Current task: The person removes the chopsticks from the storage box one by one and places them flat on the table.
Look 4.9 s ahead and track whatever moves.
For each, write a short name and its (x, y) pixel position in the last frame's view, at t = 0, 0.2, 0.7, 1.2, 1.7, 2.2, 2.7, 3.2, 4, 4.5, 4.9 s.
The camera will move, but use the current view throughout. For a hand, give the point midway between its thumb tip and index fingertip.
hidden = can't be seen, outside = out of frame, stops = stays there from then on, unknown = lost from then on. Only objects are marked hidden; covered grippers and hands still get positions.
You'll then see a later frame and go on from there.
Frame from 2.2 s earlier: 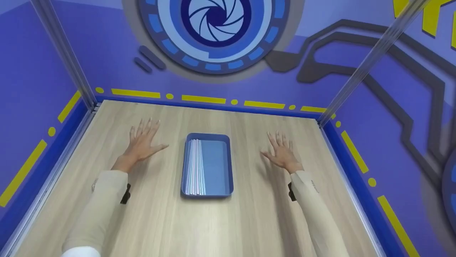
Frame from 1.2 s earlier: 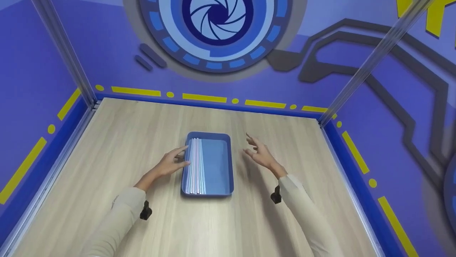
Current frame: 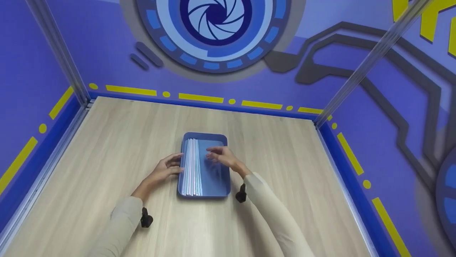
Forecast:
light blue chopstick: (199, 167) (199, 167) (199, 167) (199, 167) (202, 167) (205, 167) (208, 165) (208, 163) (214, 162) (220, 161) (226, 161)
right hand: (212, 155) (209, 159) (205, 163) (202, 164) (203, 165) (207, 164) (208, 163) (209, 160) (212, 159) (219, 159) (225, 157)

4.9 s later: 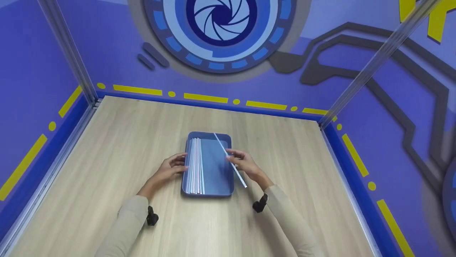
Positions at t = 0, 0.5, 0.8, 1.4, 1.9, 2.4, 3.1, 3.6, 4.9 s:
light blue chopstick: (230, 160) (240, 161) (242, 162) (242, 167) stops
right hand: (229, 156) (240, 156) (243, 158) (244, 162) (242, 165) (241, 164) (237, 156) (218, 153) (207, 166)

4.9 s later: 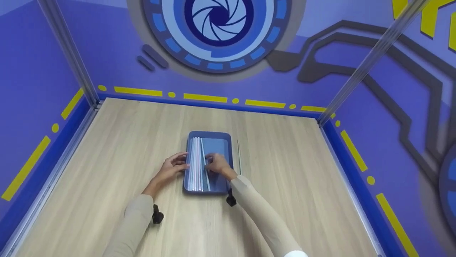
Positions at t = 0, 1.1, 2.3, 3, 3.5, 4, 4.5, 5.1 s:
pale green chopstick: (205, 165) (215, 164) (228, 159) (240, 158) (244, 159) (248, 162) stops
right hand: (208, 165) (212, 160) (228, 160) (239, 158) (245, 159) (249, 161) stops

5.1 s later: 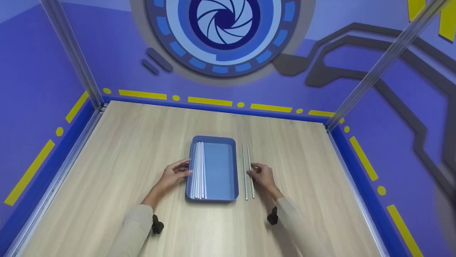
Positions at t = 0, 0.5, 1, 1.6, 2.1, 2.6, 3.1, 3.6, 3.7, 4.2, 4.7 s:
light blue chopstick: (204, 170) (204, 170) (204, 170) (204, 170) (204, 170) (205, 170) (212, 170) (213, 169) (214, 169) (216, 166) (218, 165)
right hand: (251, 170) (256, 164) (241, 157) (218, 162) (208, 167) (208, 167) (212, 169) (214, 167) (214, 167) (215, 164) (218, 162)

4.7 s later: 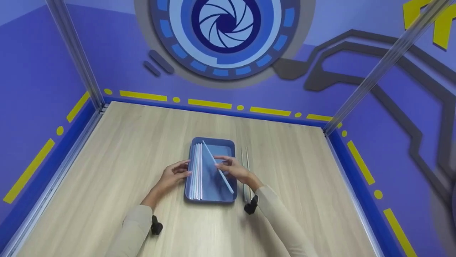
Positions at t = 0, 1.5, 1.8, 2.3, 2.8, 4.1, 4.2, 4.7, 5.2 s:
light blue chopstick: (217, 166) (251, 166) (255, 168) (255, 174) stops
right hand: (217, 164) (252, 163) (256, 166) (256, 170) (257, 171) (249, 158) (246, 156) (226, 155) (212, 166)

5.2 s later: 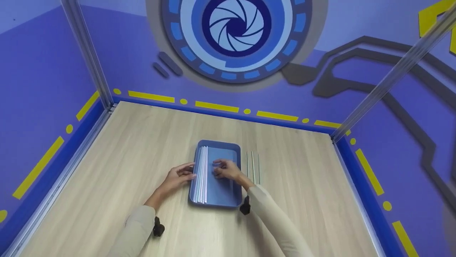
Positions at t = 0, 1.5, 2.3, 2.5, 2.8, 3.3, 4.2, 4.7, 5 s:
pink chopstick: (207, 175) (216, 175) (218, 172) (219, 172) (223, 170) (238, 169) (264, 173) (269, 176) (268, 181)
right hand: (216, 169) (217, 176) (218, 171) (220, 171) (225, 170) (240, 167) (265, 171) (270, 174) (270, 178)

